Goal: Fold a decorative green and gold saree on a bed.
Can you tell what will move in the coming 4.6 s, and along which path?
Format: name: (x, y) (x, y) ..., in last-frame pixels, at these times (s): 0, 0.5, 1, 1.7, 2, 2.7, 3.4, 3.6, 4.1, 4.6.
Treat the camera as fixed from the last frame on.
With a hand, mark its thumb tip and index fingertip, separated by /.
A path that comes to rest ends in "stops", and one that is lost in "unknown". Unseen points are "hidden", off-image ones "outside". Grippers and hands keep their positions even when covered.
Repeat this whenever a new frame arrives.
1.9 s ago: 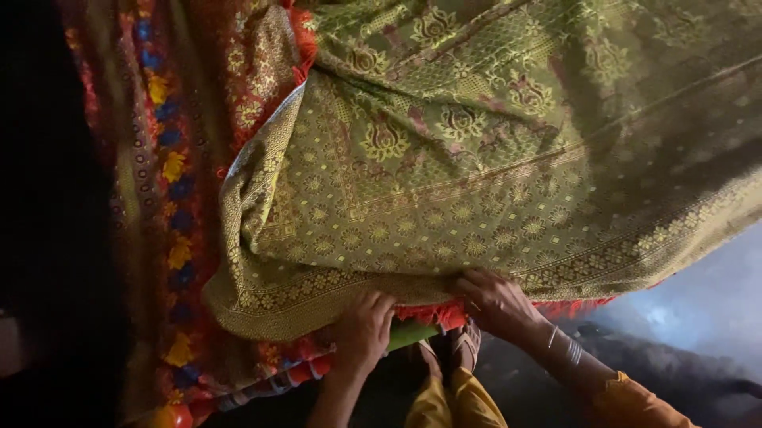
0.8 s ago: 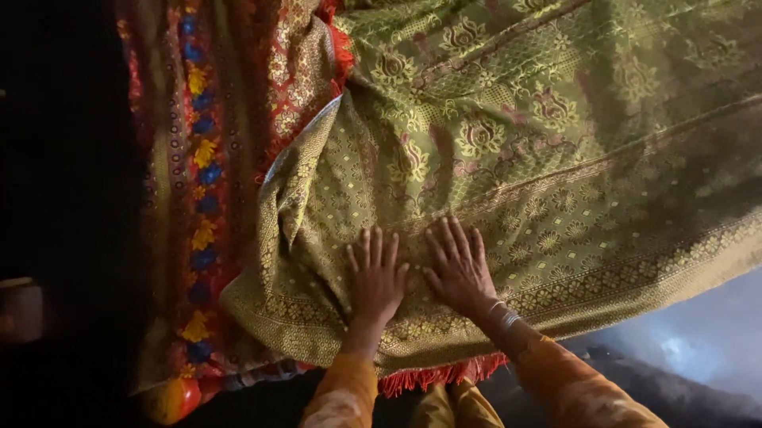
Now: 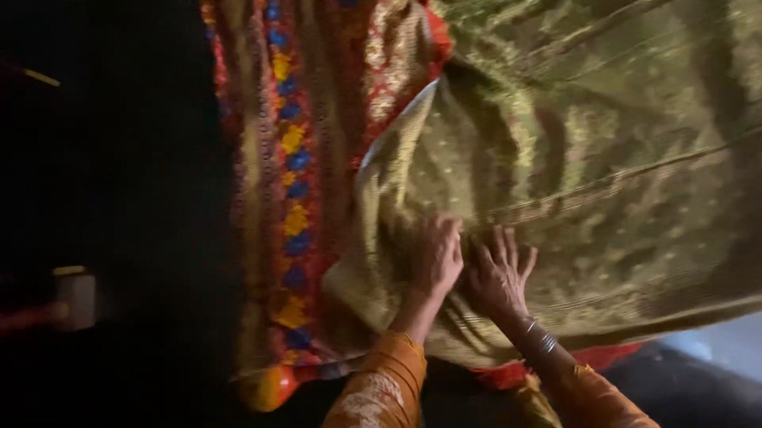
green and gold saree with red fringe: (554, 166) (508, 178) (504, 180) (516, 176) (477, 189) (440, 199) (477, 178) (478, 174) (446, 171) (436, 163)
left hand: (457, 238)/(457, 221) (350, 243)/(350, 242) (326, 308)/(317, 331) (323, 347)/(312, 335) (322, 258)/(325, 253) (286, 250)/(300, 246) (276, 286)/(293, 269) (280, 288)/(295, 272) (269, 273)/(277, 267) (262, 239)/(269, 234)
right hand: (471, 263)/(481, 231) (404, 281)/(397, 245) (345, 344)/(342, 305) (320, 344)/(329, 323) (317, 277)/(337, 258) (293, 299)/(308, 286) (278, 327)/(296, 314) (275, 323)/(292, 296) (263, 317)/(281, 297) (279, 320)/(291, 319)

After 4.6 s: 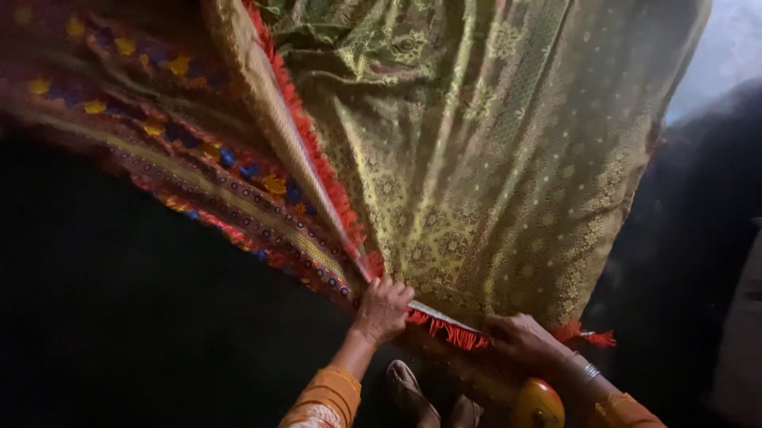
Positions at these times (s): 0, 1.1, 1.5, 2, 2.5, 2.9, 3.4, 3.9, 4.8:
green and gold saree with red fringe: (476, 125) (473, 123) (462, 133) (466, 129) (464, 132) stops
left hand: (405, 308)/(408, 298) (417, 338)/(426, 322) (416, 360)/(418, 343) (418, 362)/(422, 342) (421, 377)/(424, 368) (430, 370)/(432, 356) (367, 265)/(347, 263) (342, 285)/(330, 285) (343, 295)/(333, 296)
right hand: (490, 342)/(494, 334) (525, 389)/(517, 364) (549, 397)/(519, 386) (513, 394)/(494, 375) (521, 408)/(509, 384) outside/(503, 414) (383, 339)/(392, 318) (374, 328)/(379, 321) (372, 304)/(371, 270)

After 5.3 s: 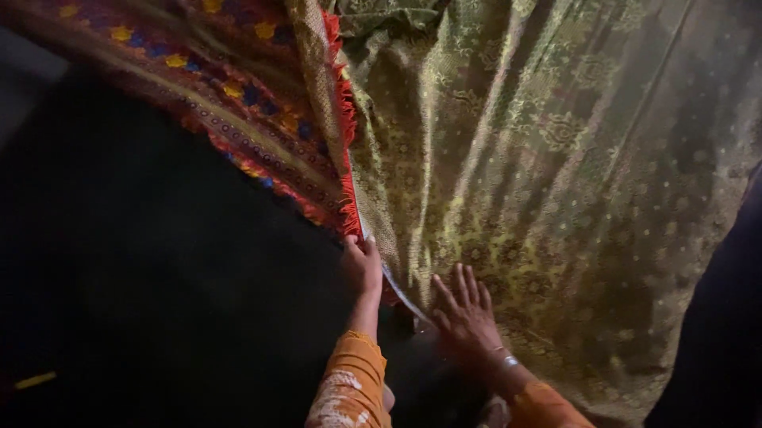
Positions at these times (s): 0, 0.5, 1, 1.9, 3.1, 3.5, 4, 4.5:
green and gold saree with red fringe: (548, 149) (467, 154) (440, 140) (429, 99) (404, 69) (395, 67) (394, 81) (413, 94)
left hand: (371, 239)/(354, 239) (349, 258)/(344, 264) (328, 206)/(315, 199) (307, 221)/(302, 219) (256, 163)/(254, 164) (246, 177)/(246, 178) (240, 175)/(236, 172) (353, 169)/(356, 151)
right hand: (435, 312)/(438, 275) (348, 253)/(350, 233) (330, 231)/(331, 208) (313, 221)/(314, 208) (298, 197)/(301, 173) (289, 202)/(297, 178) (325, 173)/(336, 164) (309, 218)/(318, 204)

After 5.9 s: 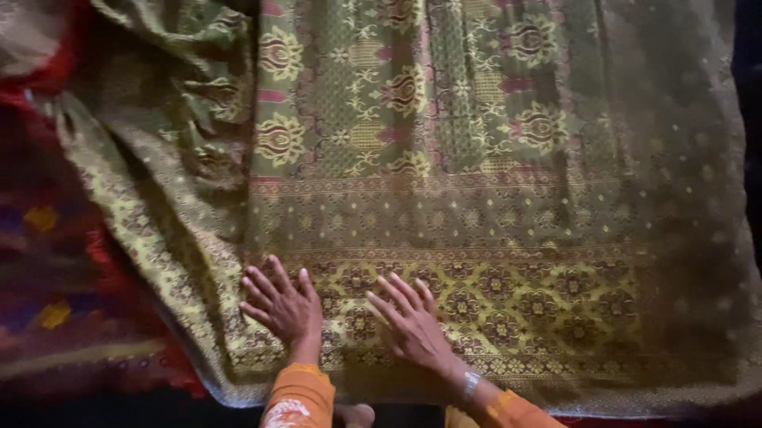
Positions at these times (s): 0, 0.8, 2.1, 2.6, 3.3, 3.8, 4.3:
green and gold saree with red fringe: (417, 166) (415, 168) (406, 160) (405, 157) (390, 125) (395, 124) (394, 107)
left hand: (303, 270)/(269, 254) (427, 261)/(420, 235) (348, 221)/(320, 200) (363, 199)/(353, 173) (330, 116)/(309, 84) (385, 87)/(388, 59) (318, 41)/(302, 9)
right hand: (381, 328)/(369, 295) (564, 255)/(604, 229) (499, 157)/(516, 116) (513, 149)/(531, 112) (516, 120)/(543, 84) (489, 106)/(502, 69) (535, 63)/(562, 25)

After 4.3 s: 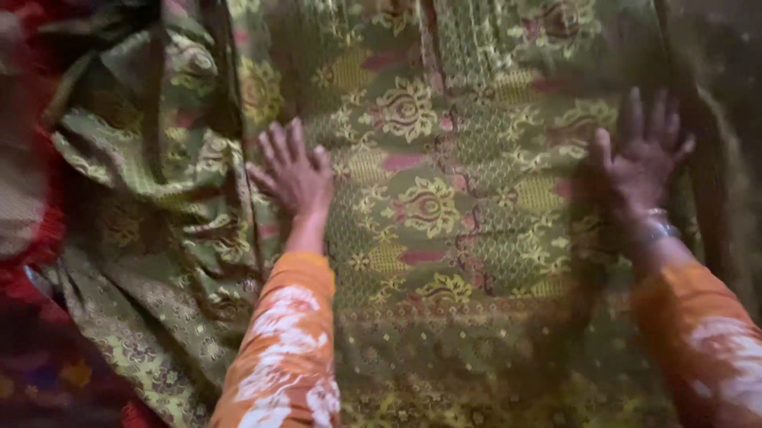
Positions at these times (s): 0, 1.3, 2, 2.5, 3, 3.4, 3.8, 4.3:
green and gold saree with red fringe: (417, 214) (416, 178) (423, 182) (423, 189) (415, 201) (407, 208) (410, 210) (414, 225)
left hand: (319, 149)/(296, 120) (307, 80)/(274, 49) (309, 81)/(277, 49) (309, 78)/(278, 48) (517, 146)/(502, 95) (341, 172)/(305, 147) (307, 217)/(271, 196) (304, 214)/(268, 194)
right hand: (583, 139)/(618, 96) (524, 97)/(516, 61) (684, 80)/(711, 67) (536, 128)/(555, 77) (532, 129)/(551, 77) (535, 128)/(552, 74) (535, 128)/(554, 81) (412, 292)/(412, 249)

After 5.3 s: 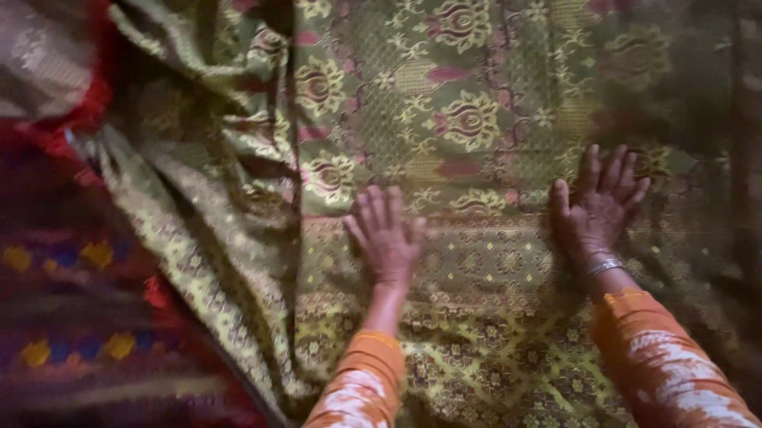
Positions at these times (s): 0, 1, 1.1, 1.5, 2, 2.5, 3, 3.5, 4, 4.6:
green and gold saree with red fringe: (446, 172) (463, 210) (461, 214) (460, 226) (461, 232) (462, 251) (466, 241) (484, 256) (504, 258) (524, 275)
left hand: (424, 217)/(393, 184) (363, 302)/(328, 285) (362, 301)/(327, 285) (516, 344)/(487, 316) (406, 365)/(369, 340) (397, 376)/(360, 353) (397, 375)/(362, 352) (399, 372)/(365, 348) (448, 369)/(418, 346) outside
right hand: (558, 183)/(595, 145) (533, 317)/(560, 277) (558, 318)/(590, 279) (565, 324)/(600, 285) (565, 316)/(602, 289) (423, 396)/(429, 367) (638, 393)/(689, 365) (543, 393)/(562, 362) (651, 383)/(710, 367) (740, 425)/outside

